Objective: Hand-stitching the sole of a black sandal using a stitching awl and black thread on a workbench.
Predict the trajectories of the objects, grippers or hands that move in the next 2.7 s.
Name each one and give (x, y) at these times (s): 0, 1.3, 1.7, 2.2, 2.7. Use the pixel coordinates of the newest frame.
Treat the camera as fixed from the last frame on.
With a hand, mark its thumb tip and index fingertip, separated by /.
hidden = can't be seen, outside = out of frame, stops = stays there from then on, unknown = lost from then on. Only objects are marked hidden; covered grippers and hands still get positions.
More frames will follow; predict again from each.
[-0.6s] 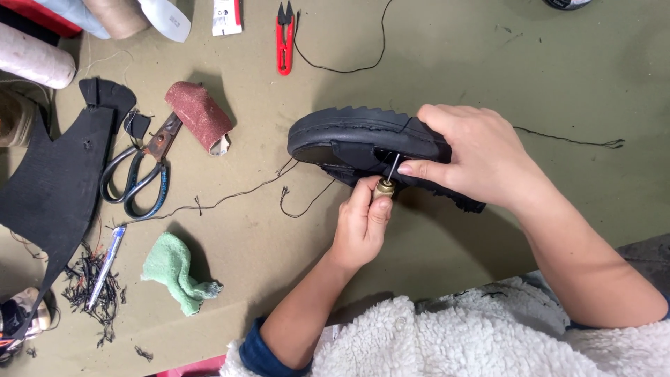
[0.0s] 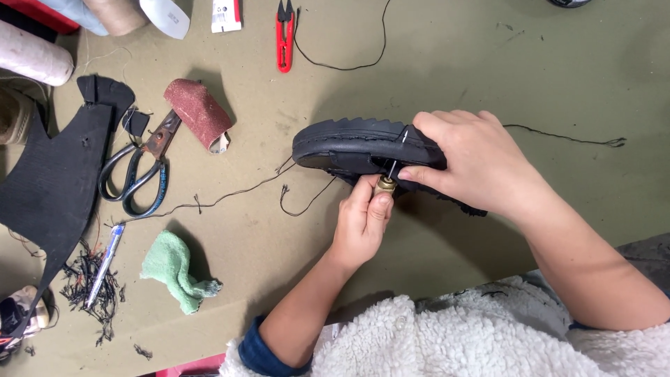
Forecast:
black sandal: (382, 155) (399, 149) stops
black thread: (553, 135) (429, 108) (455, 64) (433, 80) (413, 102)
right hand: (402, 172)/(421, 147) (431, 107)/(430, 110) (496, 29)/(498, 38) (432, 47)/(441, 53) (410, 85)/(412, 79)

